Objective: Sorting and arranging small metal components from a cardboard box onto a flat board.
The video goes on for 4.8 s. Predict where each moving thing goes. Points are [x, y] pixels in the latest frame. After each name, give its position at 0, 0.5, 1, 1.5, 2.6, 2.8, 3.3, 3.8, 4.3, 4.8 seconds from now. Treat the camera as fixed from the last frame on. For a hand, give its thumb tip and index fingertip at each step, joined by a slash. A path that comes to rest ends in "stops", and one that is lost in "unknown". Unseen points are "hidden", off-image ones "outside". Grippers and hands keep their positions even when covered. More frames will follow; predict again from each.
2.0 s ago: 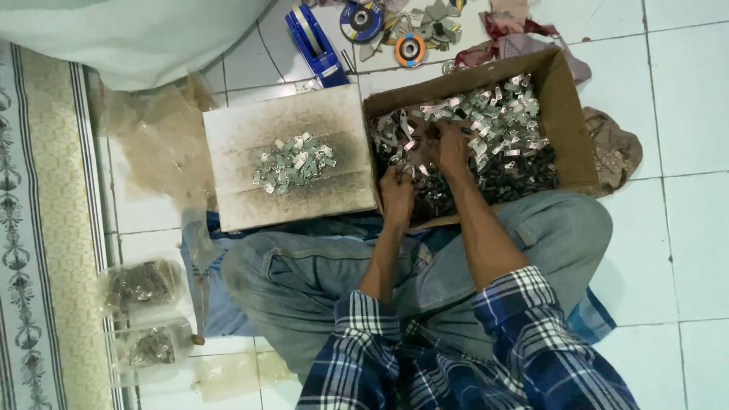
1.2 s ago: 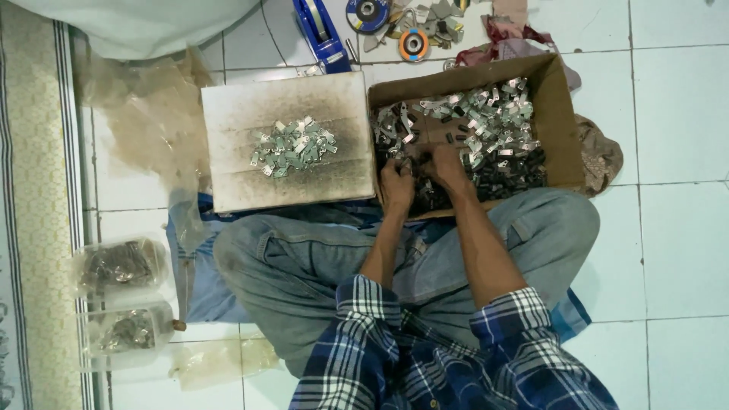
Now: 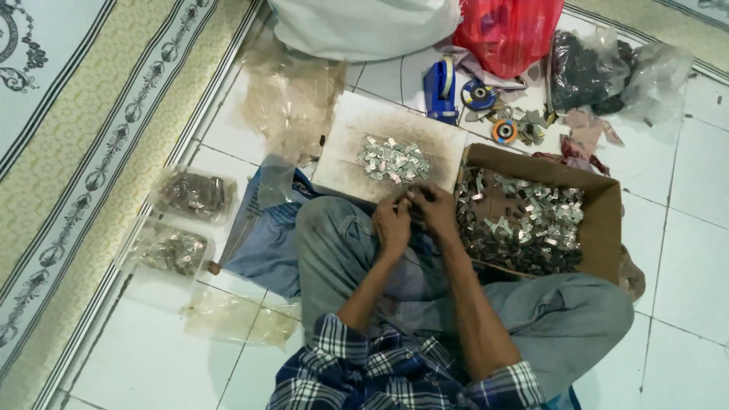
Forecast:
handful of small metal pieces: hidden hidden hidden hidden [511, 220] [503, 221] [501, 223] [508, 215] [499, 208] [485, 233]
left hand: [402, 201]/[401, 194] [379, 170]/[378, 160] [374, 172]/[373, 164] [386, 166]/[384, 159] [472, 242]/[472, 242] [475, 240]/[471, 243] [479, 235]/[476, 243] [478, 237]/[476, 243] [477, 243]/[473, 241] [475, 223]/[474, 225]
right hand: [404, 198]/[410, 189] [404, 181]/[419, 160] [410, 186]/[422, 166] [473, 197]/[479, 177] [505, 228]/[507, 226] [496, 227]/[500, 220] [491, 230]/[493, 220] [491, 219]/[496, 214] [487, 207]/[491, 204] [479, 234]/[485, 233]

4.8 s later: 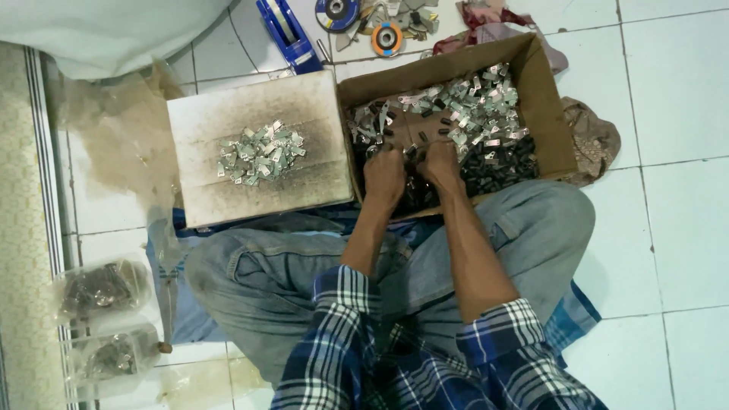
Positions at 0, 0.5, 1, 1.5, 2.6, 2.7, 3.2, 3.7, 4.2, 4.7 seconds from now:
pile of small silver metal plates: [262, 154] [262, 154] [262, 154] [262, 154] [262, 154] [262, 154] [262, 154] [262, 154] [262, 154] [254, 135]
handful of small metal pieces: [424, 156] [424, 152] [423, 141] [429, 137] [429, 139] [428, 140] [437, 137] [420, 131] [267, 162] hidden
left hand: [395, 162]/[397, 163] [400, 153]/[401, 148] [399, 140]/[387, 132] [405, 155]/[413, 142] [404, 158]/[408, 149] [402, 159]/[409, 149] [415, 175]/[408, 147] [408, 147]/[409, 137] [245, 166]/[243, 159] [251, 151]/[213, 144]
right hand: [417, 162]/[424, 156] [429, 148]/[431, 152] [413, 145]/[417, 133] [424, 139]/[451, 122] [419, 144]/[427, 138] [416, 144]/[427, 136] [424, 137]/[432, 132] [426, 125]/[430, 116] [282, 153]/[282, 139] [282, 140]/[284, 108]

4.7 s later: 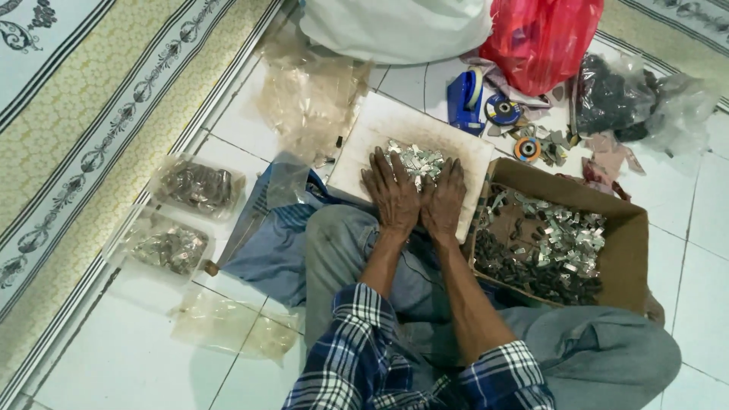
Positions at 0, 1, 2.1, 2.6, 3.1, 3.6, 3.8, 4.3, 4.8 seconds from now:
left hand: [413, 173]/[395, 151] [417, 177]/[392, 152] [444, 179]/[420, 151] [500, 244]/[514, 221] [490, 254]/[498, 236] [495, 255]/[502, 239] [494, 253]/[501, 235] [483, 265]/[495, 239] [500, 243]/[502, 235]
right hand: [426, 178]/[449, 159] [418, 175]/[444, 156] [448, 182]/[479, 160] [555, 250]/[565, 244] [532, 243]/[541, 233] [510, 242]/[509, 237] [499, 236]/[501, 231] [524, 224]/[524, 217] [499, 253]/[497, 254]

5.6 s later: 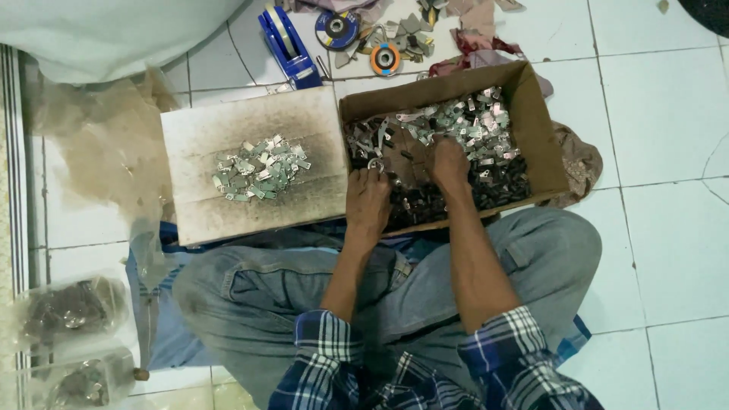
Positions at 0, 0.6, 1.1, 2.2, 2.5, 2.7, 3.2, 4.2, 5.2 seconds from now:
handful of small metal pieces: [442, 143] [421, 140] [432, 147] [436, 124] [434, 118] [427, 116] [418, 118] [429, 135] [410, 150]
left hand: [391, 205]/[382, 181] [390, 191]/[385, 183] [388, 187]/[381, 176] [396, 182]/[395, 172] [398, 178]/[396, 176] [396, 177]/[395, 170] [399, 179]/[393, 175] [391, 162]/[388, 157] [398, 145]/[390, 130]
right hand: [429, 157]/[433, 151] [413, 151]/[413, 142] [424, 157]/[424, 156] [428, 134]/[443, 123] [425, 125]/[446, 114] [419, 126]/[440, 110] [413, 125]/[421, 115] [439, 117]/[432, 115] [417, 132]/[414, 132]

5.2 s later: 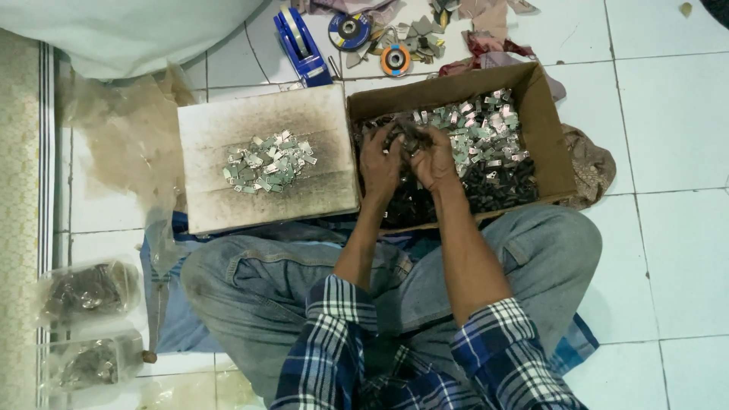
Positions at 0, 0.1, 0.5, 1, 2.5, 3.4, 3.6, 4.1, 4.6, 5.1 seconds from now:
pile of small silver metal plates: [269, 163] [269, 163] [269, 163] [269, 163] [276, 148] stops
left hand: [400, 137]/[393, 123] [401, 134]/[396, 123] [393, 130]/[395, 117] [393, 145]/[391, 130] [297, 159]/[264, 141] [411, 195]/[404, 171] [417, 196]/[406, 172] [410, 182]/[406, 178] [413, 187]/[409, 182] [410, 180]/[406, 181]
right hand: [419, 125]/[417, 126] [417, 128]/[415, 131] [415, 135]/[411, 137] [408, 133]/[406, 123] [409, 102]/[413, 90] [437, 142]/[442, 132] [424, 124]/[437, 108] [420, 117]/[428, 102] [426, 117]/[427, 113] [428, 135]/[431, 126]

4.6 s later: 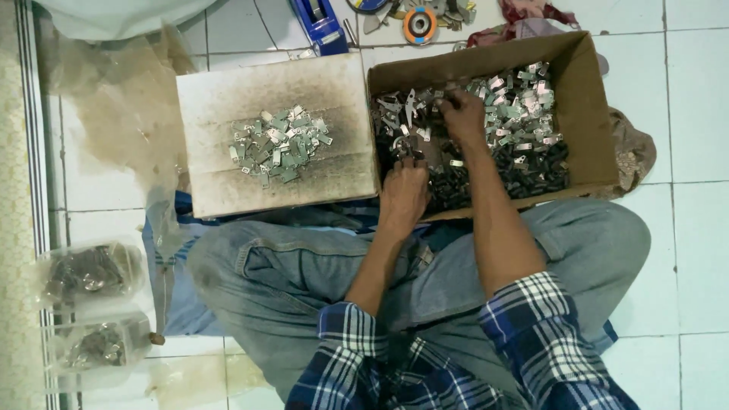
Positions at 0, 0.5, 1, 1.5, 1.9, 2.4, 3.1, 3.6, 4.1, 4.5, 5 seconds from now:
pile of small silver metal plates: [279, 143] [279, 143] [279, 143] [279, 143] [279, 143] [279, 143] [279, 143] [270, 126] [278, 131] [274, 146] [274, 146]
handful of small metal pieces: [452, 100] [454, 116] [437, 121] [457, 112] [428, 137] [426, 136] [383, 126] [271, 137] hidden hidden hidden
left hand: [424, 181]/[420, 175] [422, 175]/[418, 176] [419, 175]/[415, 176] [425, 173]/[421, 152] [421, 130]/[420, 128] [413, 126]/[413, 121] [368, 130]/[368, 122] [262, 142]/[263, 131] [325, 130]/[311, 110] [424, 154]/[437, 137] [419, 144]/[423, 135]
right hand: [440, 103]/[441, 98] [441, 123]/[444, 113] [429, 129]/[431, 113] [446, 112]/[450, 102] [419, 144]/[423, 131] [436, 134]/[431, 122] [394, 125]/[393, 117] [281, 128]/[261, 118] [411, 110]/[406, 93] [454, 146]/[452, 141] [448, 139]/[442, 131]

